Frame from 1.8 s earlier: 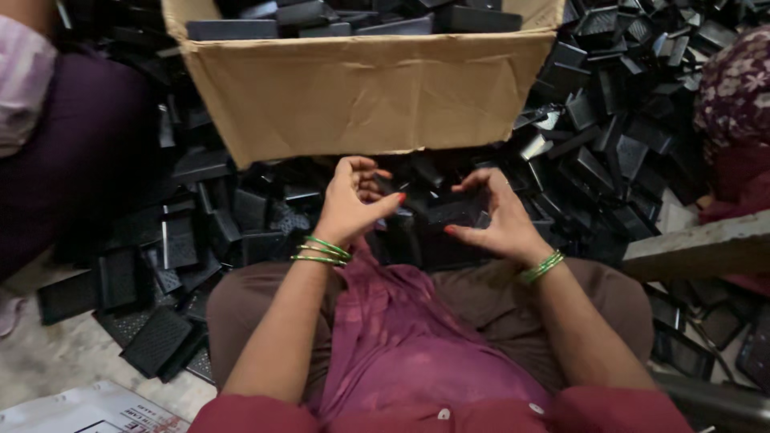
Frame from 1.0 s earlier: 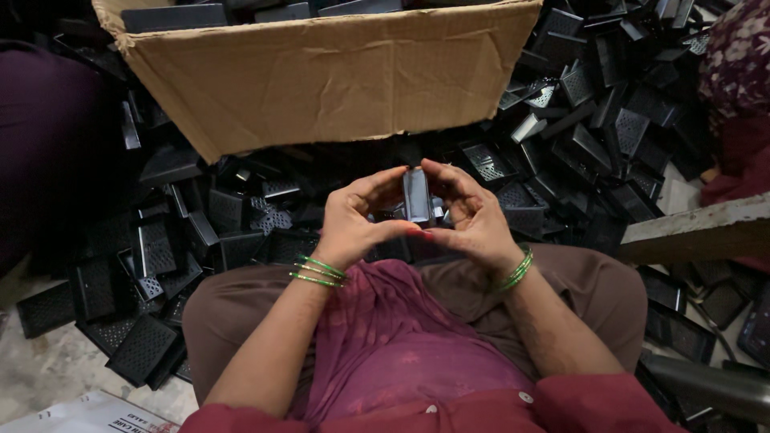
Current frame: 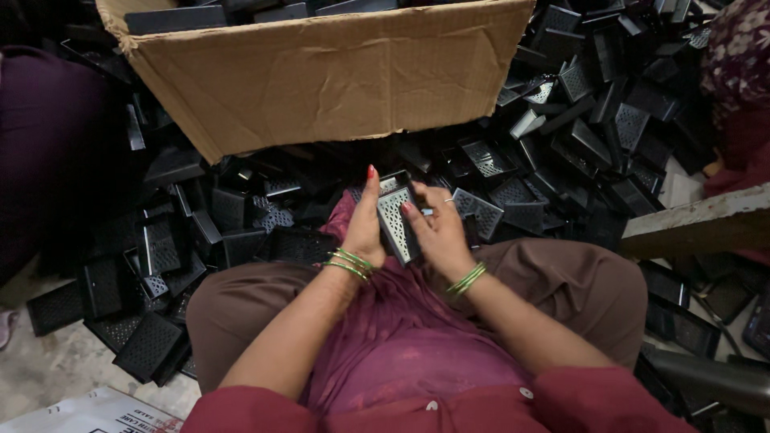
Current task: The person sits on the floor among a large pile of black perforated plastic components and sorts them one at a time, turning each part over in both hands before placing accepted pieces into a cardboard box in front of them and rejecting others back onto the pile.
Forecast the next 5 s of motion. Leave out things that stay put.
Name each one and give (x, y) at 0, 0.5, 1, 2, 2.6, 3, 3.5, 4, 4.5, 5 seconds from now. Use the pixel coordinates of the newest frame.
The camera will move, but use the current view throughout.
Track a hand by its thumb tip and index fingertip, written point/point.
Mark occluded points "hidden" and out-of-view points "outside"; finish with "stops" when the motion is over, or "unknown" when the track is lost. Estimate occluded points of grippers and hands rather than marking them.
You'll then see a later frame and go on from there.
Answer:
black perforated plastic case: (398, 219) (379, 207) (381, 196) (401, 185) (405, 273) stops
black perforated plastic case: hidden hidden hidden hidden (443, 143) (442, 153) (388, 201) (392, 180) (395, 171) (393, 170)
left hand: (368, 172)/(411, 188) (338, 165)/(384, 188) (342, 169)/(395, 179) (416, 204)/(392, 204) (313, 134)/(315, 123) (361, 158)/(359, 147) (368, 175)/(362, 176) (381, 170)/(371, 160) (387, 174)/(380, 149) (385, 180)/(375, 148)
right hand: (404, 206)/(407, 183) (389, 238)/(392, 207) (382, 234)/(390, 184) (430, 173)/(425, 184) (432, 158)/(453, 134) (449, 165)/(462, 160) (401, 190)/(385, 179) (385, 188)/(386, 161) (401, 180)/(407, 142) (396, 191)/(404, 141)

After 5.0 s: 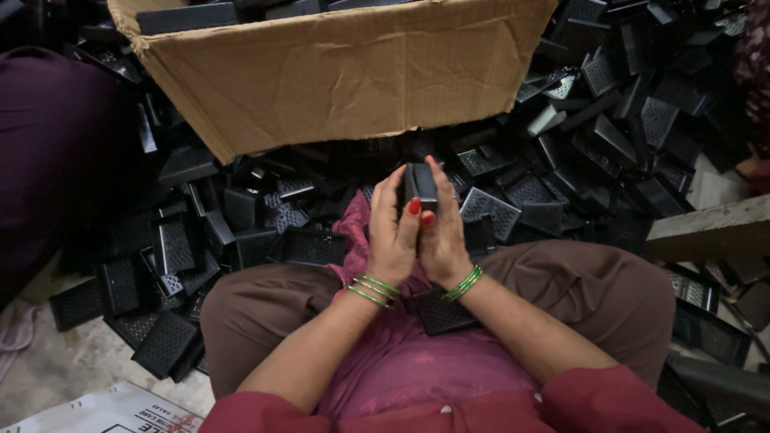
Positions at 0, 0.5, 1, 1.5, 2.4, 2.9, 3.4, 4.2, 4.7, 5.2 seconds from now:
black perforated plastic case: (420, 189) (423, 187) (401, 194) (452, 281) (444, 315) stops
black perforated plastic case: hidden hidden hidden hidden (445, 163) (483, 167) (407, 205) (427, 183) (412, 191) (403, 179)
left hand: (416, 205)/(404, 168) (419, 208)/(408, 165) (389, 174)/(381, 177) (374, 171)/(347, 168) (344, 172)/(321, 156) (365, 170)/(360, 165) (399, 168)/(376, 169) (403, 192)/(395, 159) (398, 186)/(393, 147) (404, 203)/(393, 144)
right hand: (428, 217)/(433, 162) (428, 217)/(435, 160) (407, 210)/(425, 189) (464, 286)/(469, 269) (462, 177)/(462, 161) (500, 157)/(494, 139) (418, 181)/(405, 183) (432, 175)/(422, 154) (417, 190)/(409, 153) (416, 209)/(410, 150)

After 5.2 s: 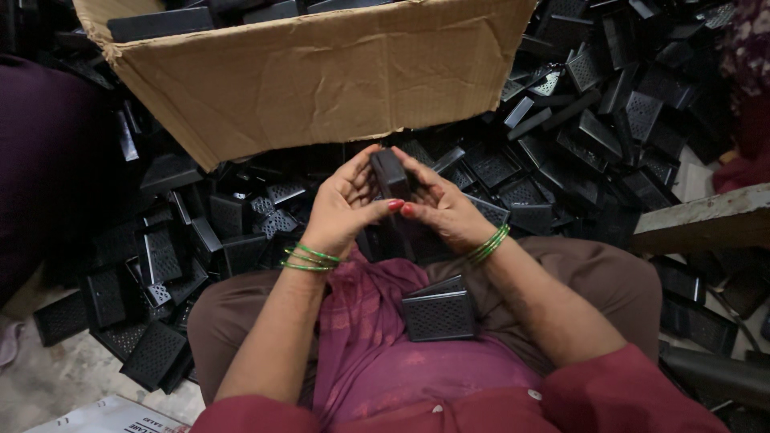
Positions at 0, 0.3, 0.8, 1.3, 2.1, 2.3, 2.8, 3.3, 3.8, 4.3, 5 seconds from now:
black perforated plastic case: (391, 180) (391, 182) (383, 177) (443, 249) (489, 309) stops
black perforated plastic case: hidden hidden hidden hidden hidden hidden (426, 205) (420, 196) (400, 165) (401, 175) (402, 210)
left hand: (391, 206)/(379, 147) (395, 219)/(384, 150) (385, 172)/(371, 167) (373, 182)/(364, 194) (353, 171)/(328, 158) (351, 176)/(335, 161) (356, 182)/(333, 166) (375, 194)/(365, 139) (409, 203)/(403, 162) (405, 213)/(399, 169) (389, 167)/(360, 188)
right hand: (404, 212)/(396, 153) (404, 226)/(398, 153) (412, 185)/(401, 161) (489, 268)/(466, 238) (417, 196)/(431, 157) (420, 202)/(421, 174) (438, 199)/(439, 189) (422, 218)/(423, 172) (427, 209)/(418, 156) (424, 213)/(412, 161) (407, 228)/(404, 212)

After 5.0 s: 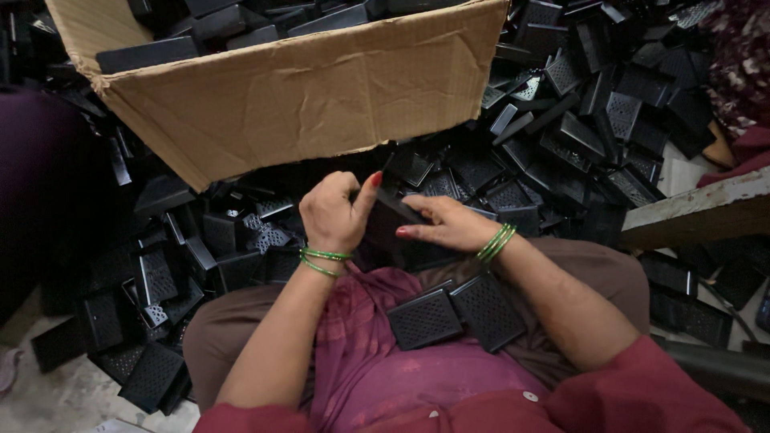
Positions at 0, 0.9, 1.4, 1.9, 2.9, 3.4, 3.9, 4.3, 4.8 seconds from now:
black perforated plastic case: (395, 219) (513, 334) stops
black perforated plastic case: hidden (404, 160) (412, 170) (421, 163) (457, 135) (496, 126) (486, 131) (495, 124) (421, 184)
black plastic case half: hidden hidden hidden (370, 172) (372, 212) hidden hidden hidden hidden
left hand: (378, 178)/(351, 199) (348, 180)/(343, 176) (371, 197)/(360, 185) (359, 188)/(356, 176) (338, 177)/(377, 168) unknown
right hand: (399, 236)/(396, 220) (402, 179)/(414, 148) (429, 186)/(429, 172) (440, 184)/(429, 165) (477, 153)/(446, 145) (518, 139)/(486, 137) (502, 144)/(479, 143) (511, 139)/(484, 138) (442, 196)/(416, 177)

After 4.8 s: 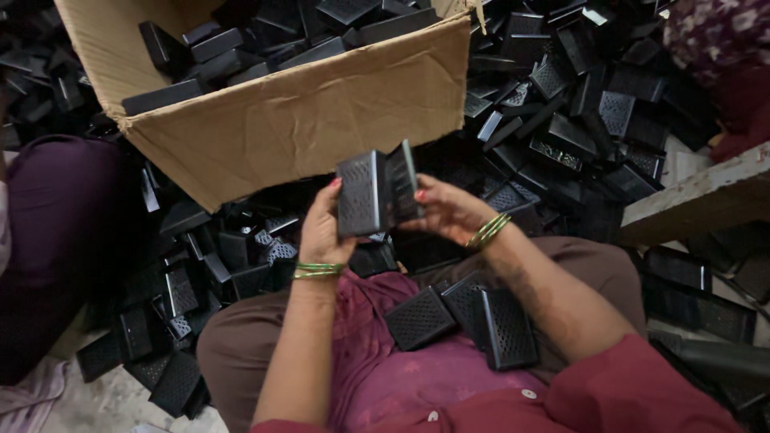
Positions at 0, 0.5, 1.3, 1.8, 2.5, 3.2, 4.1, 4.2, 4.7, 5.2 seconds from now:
black perforated plastic case: (402, 184) (386, 194) (373, 207) (378, 214) (388, 237) (402, 341) (390, 333) stops
black plastic case shell: hidden hidden hidden hidden hidden hidden (385, 201) (377, 199) (326, 198) (312, 184)
left hand: (336, 190)/(353, 185) (366, 197)/(373, 184) (360, 205)/(370, 187) (356, 205)/(364, 208) (356, 202)/(358, 223) (419, 331)/(402, 310) (398, 212)/(391, 201) (387, 209)/(385, 196) (309, 183)/(332, 188) (281, 170)/(318, 172)
right hand: (419, 193)/(399, 179) (398, 216)/(385, 193) (384, 239)/(388, 203) (384, 210)/(397, 195) (385, 219)/(391, 211) (421, 201)/(425, 188) (400, 205)/(399, 197) (400, 212)/(398, 202) (416, 196)/(410, 185) (427, 177)/(426, 156)

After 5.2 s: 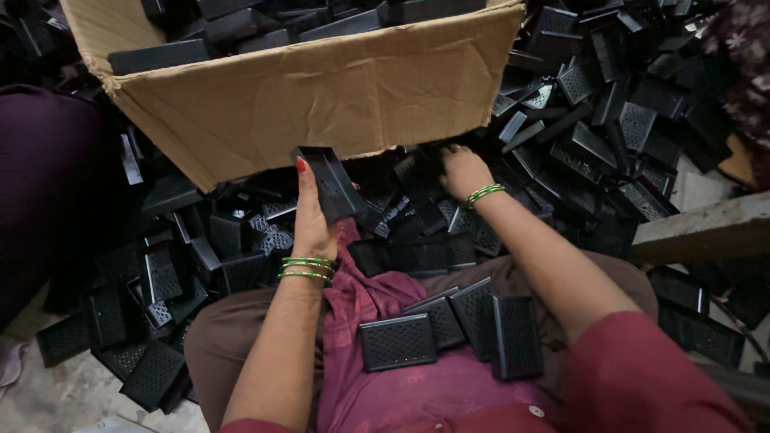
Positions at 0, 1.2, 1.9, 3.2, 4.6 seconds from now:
black plastic case shell: (330, 183) (355, 203) (357, 209) (359, 217) (375, 200)
black perforated plastic cover: hidden (435, 174) (401, 225) (401, 218) (386, 203)
left hand: (299, 166)/(336, 169) (358, 181)/(367, 194) (357, 189)/(363, 192) (355, 198)/(370, 192) (364, 203)/(384, 196)
right hand: (442, 179)/(442, 157) (440, 192)/(464, 181) (420, 224)/(420, 214) (403, 246)/(390, 196) (379, 229)/(393, 184)

